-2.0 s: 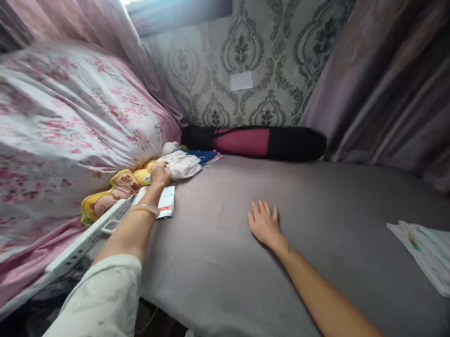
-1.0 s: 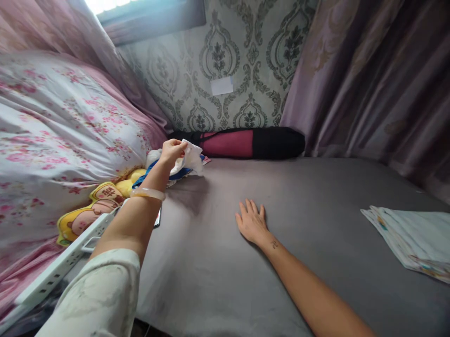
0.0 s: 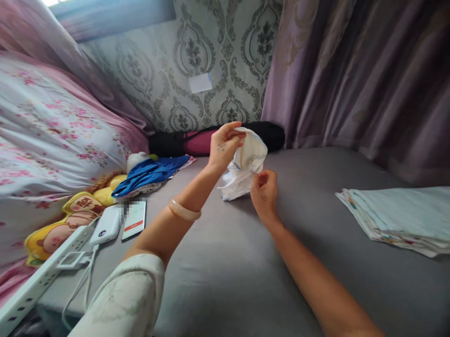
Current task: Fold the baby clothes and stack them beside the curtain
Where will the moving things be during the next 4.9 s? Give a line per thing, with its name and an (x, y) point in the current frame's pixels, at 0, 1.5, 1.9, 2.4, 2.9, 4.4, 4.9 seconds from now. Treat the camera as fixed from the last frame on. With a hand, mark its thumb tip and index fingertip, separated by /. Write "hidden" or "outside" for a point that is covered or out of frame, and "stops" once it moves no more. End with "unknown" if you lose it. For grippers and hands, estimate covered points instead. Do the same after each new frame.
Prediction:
white baby shirt with blue trim: (243, 166) (236, 184) (247, 188) (257, 197) (256, 195) (246, 198) (244, 196)
left hand: (242, 136)/(243, 123) (228, 151)/(226, 149) (218, 163)/(215, 165) (226, 168)/(228, 175) (232, 177)/(230, 175) (207, 162)/(205, 161) (213, 163)/(211, 164)
right hand: (257, 176)/(258, 173) (247, 177)/(247, 177) (269, 167)/(269, 167) (270, 180)/(271, 178) (272, 171)/(275, 173) (283, 165)/(284, 167) (276, 164)/(281, 166)

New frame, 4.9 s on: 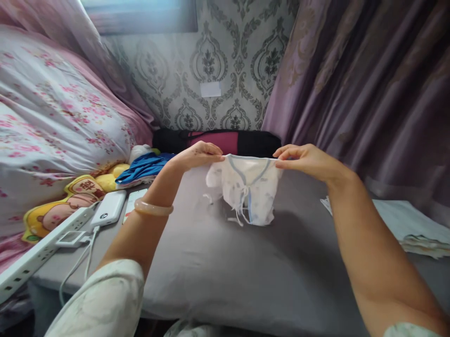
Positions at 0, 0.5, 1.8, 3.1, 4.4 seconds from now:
white baby shirt with blue trim: (249, 187) (247, 182) (249, 176) (243, 215) (241, 199)
left hand: (225, 157)/(222, 158) (230, 153)/(227, 155) (220, 145)/(221, 145) (228, 179)/(224, 182) (218, 173)/(213, 177)
right hand: (278, 162)/(280, 165) (276, 160)/(279, 164) (274, 148)/(276, 151) (260, 184)/(262, 186) (278, 179)/(279, 186)

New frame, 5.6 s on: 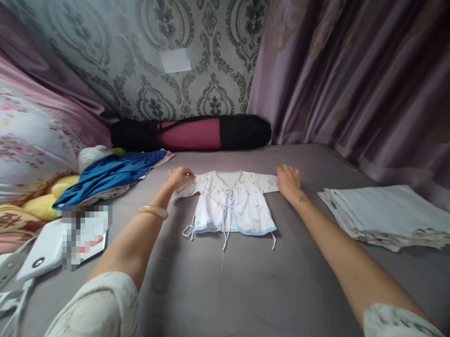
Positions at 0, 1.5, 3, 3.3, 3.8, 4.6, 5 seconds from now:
left hand: (194, 177)/(192, 177) (178, 184)/(177, 180) (191, 228)/(194, 219) (188, 228)/(191, 221) (183, 233)/(185, 226) (221, 216)/(218, 213) (219, 213)/(219, 214)
right hand: (278, 176)/(273, 174) (240, 182)/(242, 173) (269, 228)/(266, 212) (273, 227)/(269, 214) (279, 233)/(276, 225) (234, 213)/(233, 209) (236, 205)/(235, 206)

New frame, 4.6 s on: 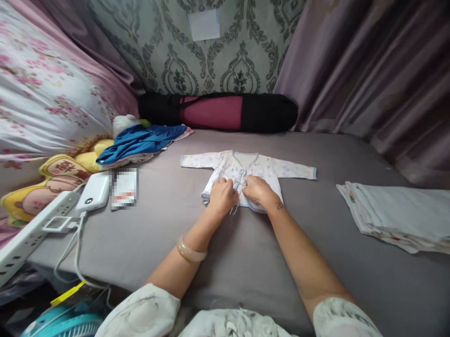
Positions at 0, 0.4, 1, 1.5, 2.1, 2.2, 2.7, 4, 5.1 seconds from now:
left hand: (234, 191)/(232, 188) (233, 188)/(232, 190) (247, 189)/(250, 191) (241, 193)/(242, 193) (239, 191)/(241, 189) (238, 192)/(241, 191) (227, 186)/(229, 186) (207, 193)/(208, 191) (238, 192)/(235, 192)
right hand: (247, 190)/(246, 187) (250, 183)/(249, 184) (247, 175)/(245, 170) (241, 179)/(239, 174) (269, 199)/(275, 194) (272, 203)/(276, 196) (247, 162)/(247, 164) (248, 162)/(245, 162) (251, 162)/(248, 162)

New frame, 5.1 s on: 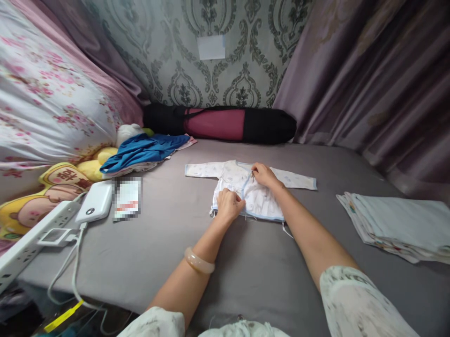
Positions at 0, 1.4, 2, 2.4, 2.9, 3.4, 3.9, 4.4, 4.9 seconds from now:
left hand: (243, 202)/(240, 202) (238, 202)/(236, 204) (238, 201)/(236, 203) (249, 202)/(251, 195) (250, 207)/(250, 196) (254, 207)/(250, 193) (255, 208)/(251, 194) (250, 202)/(235, 188) (251, 205)/(241, 190)
right hand: (254, 172)/(251, 172) (245, 179)/(249, 173) (248, 216)/(249, 200) (279, 205)/(283, 210) (282, 213)/(284, 220) (256, 185)/(260, 177) (251, 172)/(256, 165) (233, 176)/(230, 171) (227, 170)/(229, 163)

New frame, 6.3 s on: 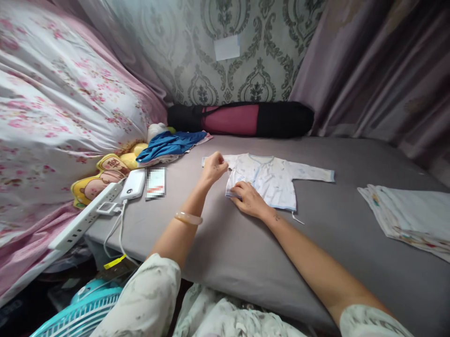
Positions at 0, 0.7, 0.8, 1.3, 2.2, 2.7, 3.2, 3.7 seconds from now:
left hand: (227, 165)/(227, 164) (231, 182)/(227, 189) (231, 182)/(227, 189) (228, 186)/(231, 180) (266, 177)/(268, 173) (268, 182)/(267, 172) (269, 182)/(267, 173) (273, 185)/(268, 173)
right hand: (232, 197)/(230, 192) (237, 189)/(234, 191) (247, 181)/(242, 183) unknown

